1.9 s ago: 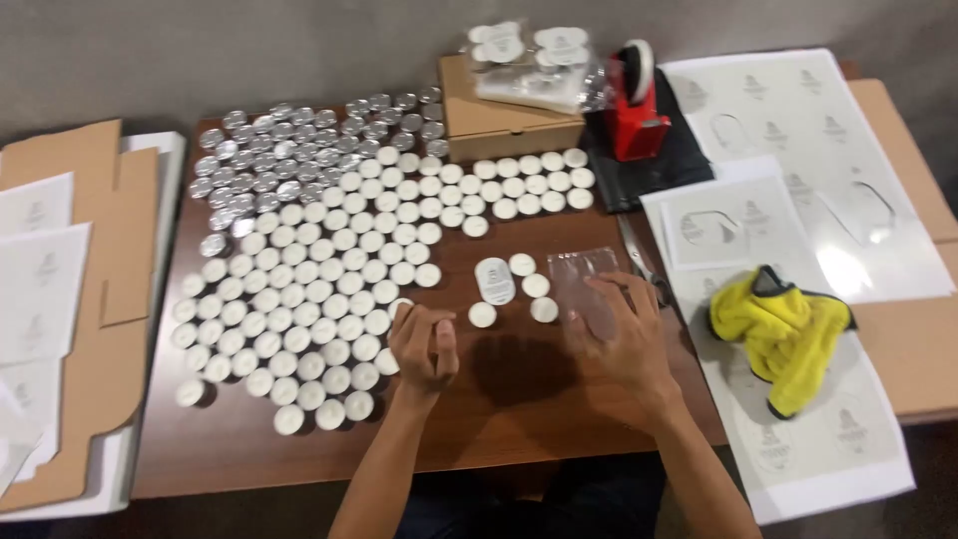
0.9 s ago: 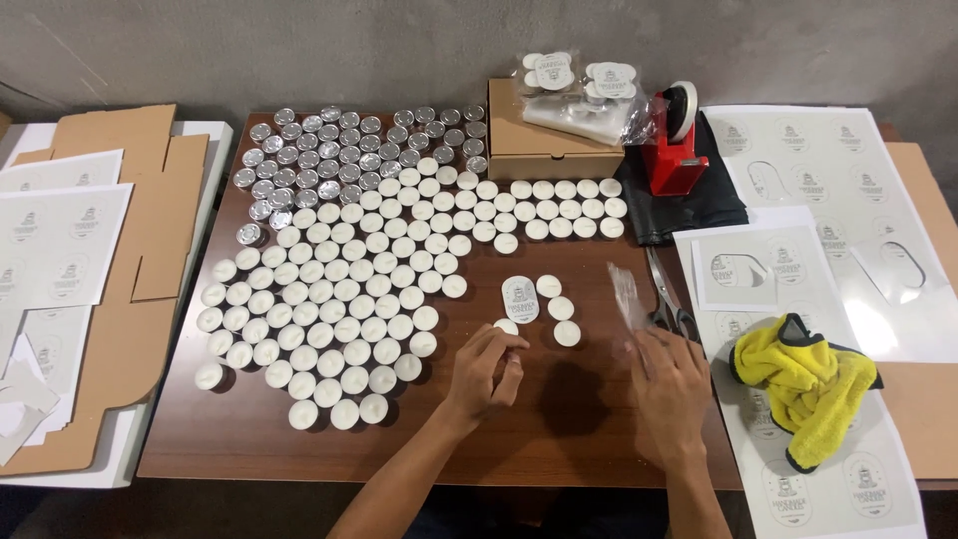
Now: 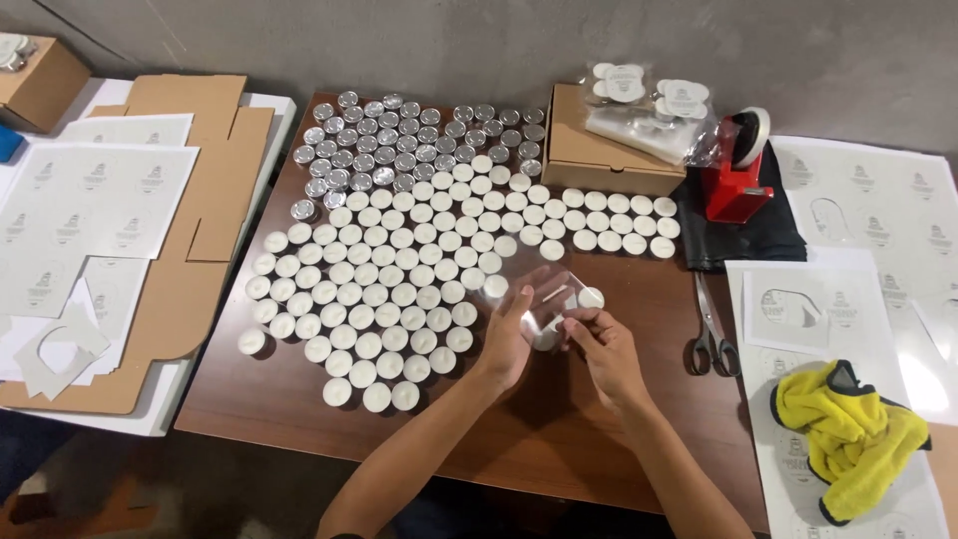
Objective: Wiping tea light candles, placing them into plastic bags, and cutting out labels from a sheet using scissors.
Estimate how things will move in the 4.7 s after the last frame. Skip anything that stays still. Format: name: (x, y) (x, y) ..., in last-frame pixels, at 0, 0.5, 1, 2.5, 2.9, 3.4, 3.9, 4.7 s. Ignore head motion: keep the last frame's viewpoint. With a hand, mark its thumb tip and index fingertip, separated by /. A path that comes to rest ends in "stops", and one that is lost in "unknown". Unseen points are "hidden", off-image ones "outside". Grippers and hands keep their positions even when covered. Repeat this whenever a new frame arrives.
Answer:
left hand: (529, 285)/(544, 268) (556, 311)/(557, 281) (544, 297)/(544, 285) (542, 296)/(555, 291) (545, 300)/(556, 290) (543, 305)/(558, 288) (532, 311)/(527, 270) (523, 293)/(527, 260)
right hand: (571, 319)/(566, 316) (577, 321)/(583, 320) (588, 329)/(582, 324) (580, 329)/(588, 326) (588, 333)/(573, 323) (582, 336)/(575, 314) (572, 339)/(551, 322) (564, 348)/(551, 319)

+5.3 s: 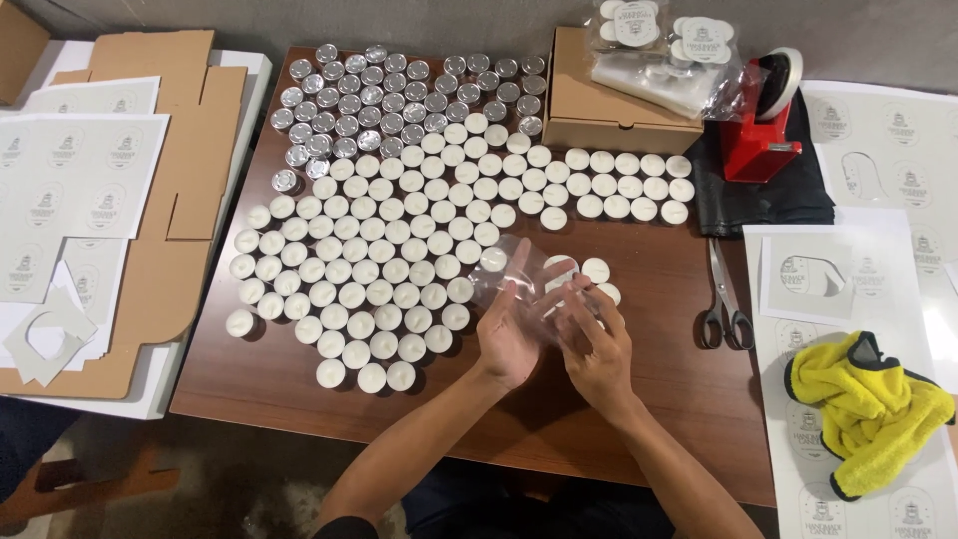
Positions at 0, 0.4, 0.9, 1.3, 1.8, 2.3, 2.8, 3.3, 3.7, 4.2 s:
clear plastic bag: (524, 287) (516, 285) (504, 275) (505, 278) (522, 280) (526, 277) (527, 282) (532, 287) (535, 291) (540, 290)
white tea light candle: hidden (611, 324) (611, 324) (611, 324) (572, 335) (583, 356) (573, 367) (575, 358) (587, 322) (575, 311)
left hand: (508, 279)/(526, 240) (498, 279)/(526, 239) (479, 263)/(505, 231) (476, 256)/(497, 228) (501, 261)/(527, 238) (505, 256)/(527, 247) (507, 256)/(532, 251) (512, 257)/(542, 256) (520, 258)/(548, 256) (559, 290)/(566, 266)
right hand: (562, 318)/(566, 291) (553, 320)/(543, 303) (589, 318)/(582, 307) (586, 353)/(628, 313) (563, 349)/(577, 322) (569, 371)/(584, 339) (567, 381)/(571, 354) (571, 374)/(578, 345) (576, 335)/(598, 314) (570, 329)/(590, 299)

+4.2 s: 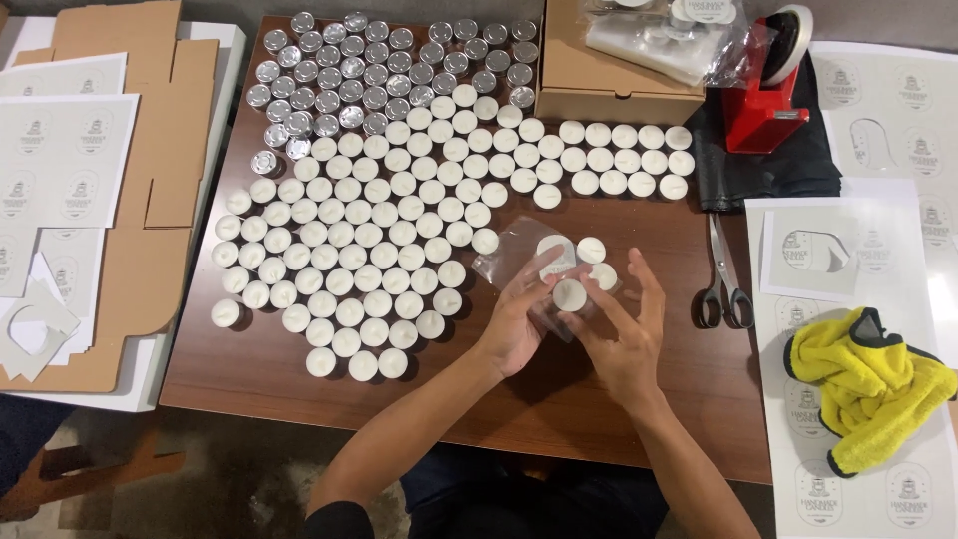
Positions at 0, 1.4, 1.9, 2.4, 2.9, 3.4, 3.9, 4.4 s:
clear plastic bag: (533, 273) (578, 301) (596, 285) (600, 277) (590, 282) (596, 288) (613, 312) (581, 270)
white tea light candle: (569, 295) hidden (561, 293) (561, 270) (559, 261) (571, 271) (576, 287) (542, 257)
left hand: (553, 272)/(561, 246) (580, 314)/(575, 267) (550, 288)/(568, 268) (556, 290)/(560, 263) (544, 276)/(549, 258) (529, 275)/(540, 277) (559, 288)/(564, 279) (528, 256)/(527, 244)
right hand: (565, 312)/(585, 280) (600, 298)/(586, 274) (627, 292)/(618, 279) (636, 271)/(623, 253) (631, 277)/(615, 260) (633, 281)/(618, 260) (651, 289)/(631, 282) (685, 261)/(669, 253)

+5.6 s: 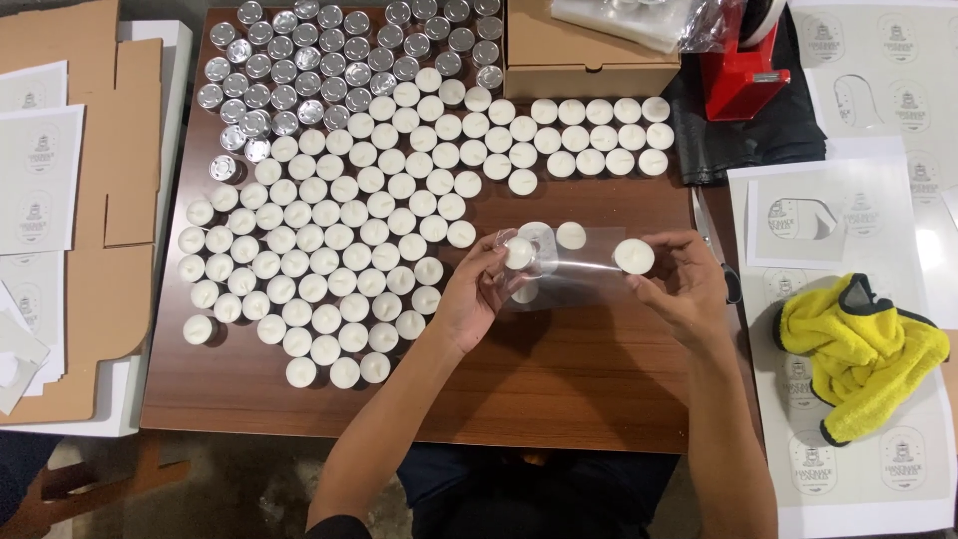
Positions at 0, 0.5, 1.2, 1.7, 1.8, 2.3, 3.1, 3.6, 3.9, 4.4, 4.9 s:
clear plastic bag: (566, 266) (567, 269) (583, 282) (586, 280) (585, 281) (585, 277) (581, 299) (567, 292) (539, 266) (521, 279) (496, 261)
white tea light candle: (518, 253) (523, 257) (545, 272) (546, 277) (544, 279) (547, 279) (543, 281) (548, 270) (528, 249) (496, 245) (468, 230)
white tea light candle: (633, 256) (634, 257) (626, 247) (579, 266) (577, 267) (572, 256) (577, 275) (583, 278) (557, 269) (522, 262) (494, 245)
left hand: (504, 249)/(513, 235) (508, 247)/(514, 230) (526, 268)/(536, 254) (530, 270)/(542, 254) (533, 273)/(542, 258) (537, 280)/(546, 272) (535, 292)/(549, 262) (507, 254)/(539, 265) (468, 246)/(524, 246) (446, 244)/(508, 225) (396, 233)/(477, 210)
right hand: (626, 281)/(646, 240) (631, 278)/(633, 242) (637, 275)/(654, 245) (641, 262)/(636, 253) (638, 260)/(632, 247) (658, 243)/(643, 231) (666, 260)/(603, 251) (636, 299)/(605, 267) (598, 300)/(583, 263) (584, 287)/(569, 261) (527, 317)/(548, 283)

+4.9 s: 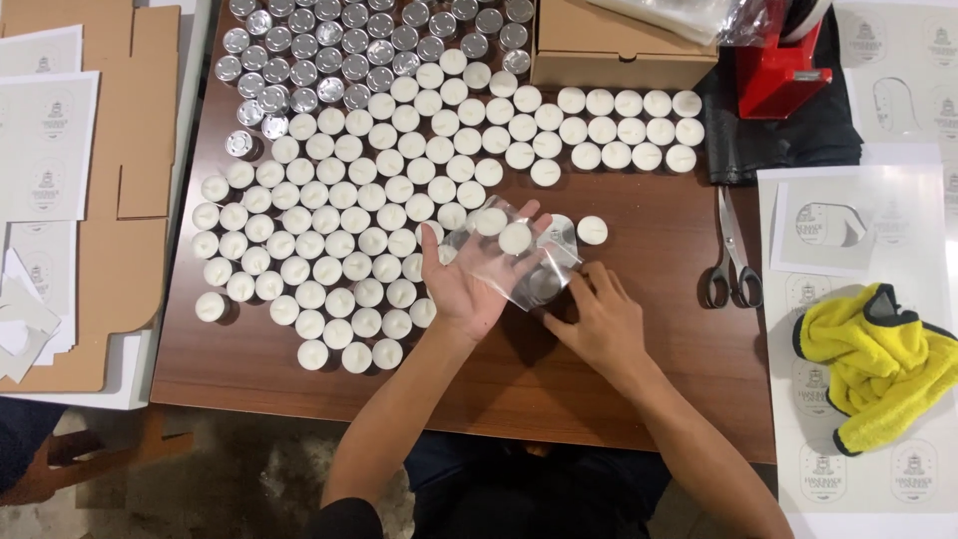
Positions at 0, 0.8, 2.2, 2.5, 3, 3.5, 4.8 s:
clear plastic bag: (516, 255) (528, 266) (520, 272) (522, 273) (532, 281) (537, 279) (539, 271)
white tea light candle: (489, 222) (513, 235) (503, 240) (505, 241) (515, 244) (514, 242) (535, 241)
white tea light candle: (515, 238) (535, 253) (523, 260) (525, 261) (535, 266) (526, 268) (555, 268)
white tea light candle: (545, 284) (556, 291) (543, 300) (541, 304) (540, 296) (530, 302) (524, 281)
left hand: (416, 221)/(499, 201) (443, 236)/(525, 216) (443, 241)/(516, 220) (445, 241)/(522, 222) (453, 244)/(530, 220) (452, 236)/(525, 213) (461, 238)/(536, 227)
right hand: (542, 312)/(566, 279) (553, 305)/(570, 280) (553, 322)/(563, 294) (544, 325)/(553, 299) (557, 313)/(561, 303) (567, 312)/(556, 300) (546, 316)/(531, 300)

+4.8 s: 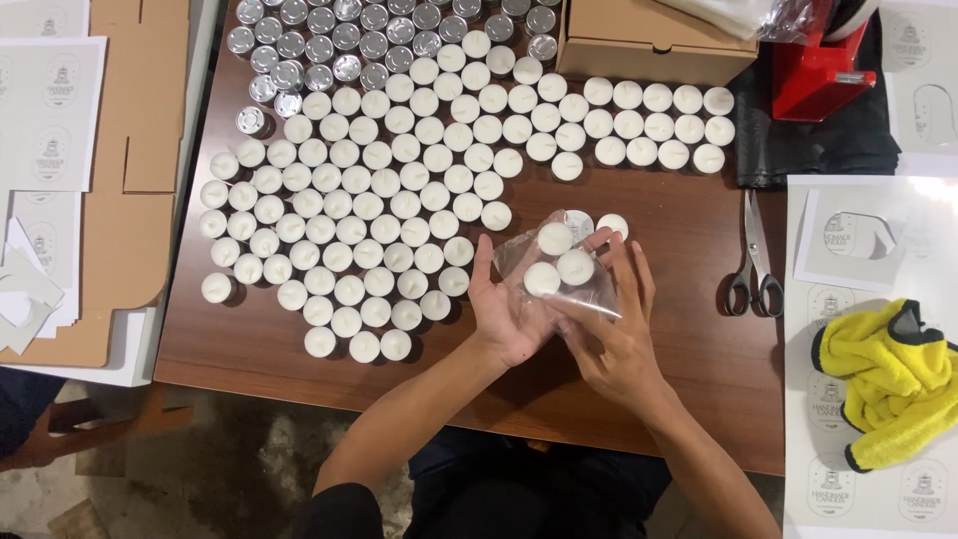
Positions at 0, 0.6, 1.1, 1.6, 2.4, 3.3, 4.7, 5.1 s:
clear plastic bag: (558, 269) (559, 279) (558, 267) (554, 269) (539, 256) (536, 264) (555, 261) (626, 244)
white tea light candle: (555, 238) (561, 243) (547, 232) (533, 224) (520, 219) (525, 225) (531, 225) (580, 240)
white tea light candle: (575, 266) (564, 278) (554, 266) (555, 251) (541, 242) (544, 250) (554, 250) (614, 237)
white tea light candle: (542, 279) (529, 263) (520, 251) (508, 246) (496, 240) (502, 248) (510, 256) (593, 274)
white tea light candle: (612, 228) (612, 228) (612, 228) (612, 228) (641, 268) (552, 293) (543, 284) (632, 277)
left hand: (479, 230)/(556, 223) (492, 225)/(567, 221) (489, 223)/(553, 215) (477, 223)/(541, 204) (463, 224)/(528, 197) (470, 230)/(534, 204) (487, 234)/(530, 213) (533, 235)/(561, 225)
right hand: (563, 315)/(548, 298) (575, 322)/(543, 292) (581, 320)/(550, 301) (608, 321)/(584, 276) (625, 286)/(659, 253) (571, 310)/(569, 308) (587, 292)/(601, 273) (677, 238)/(671, 201)

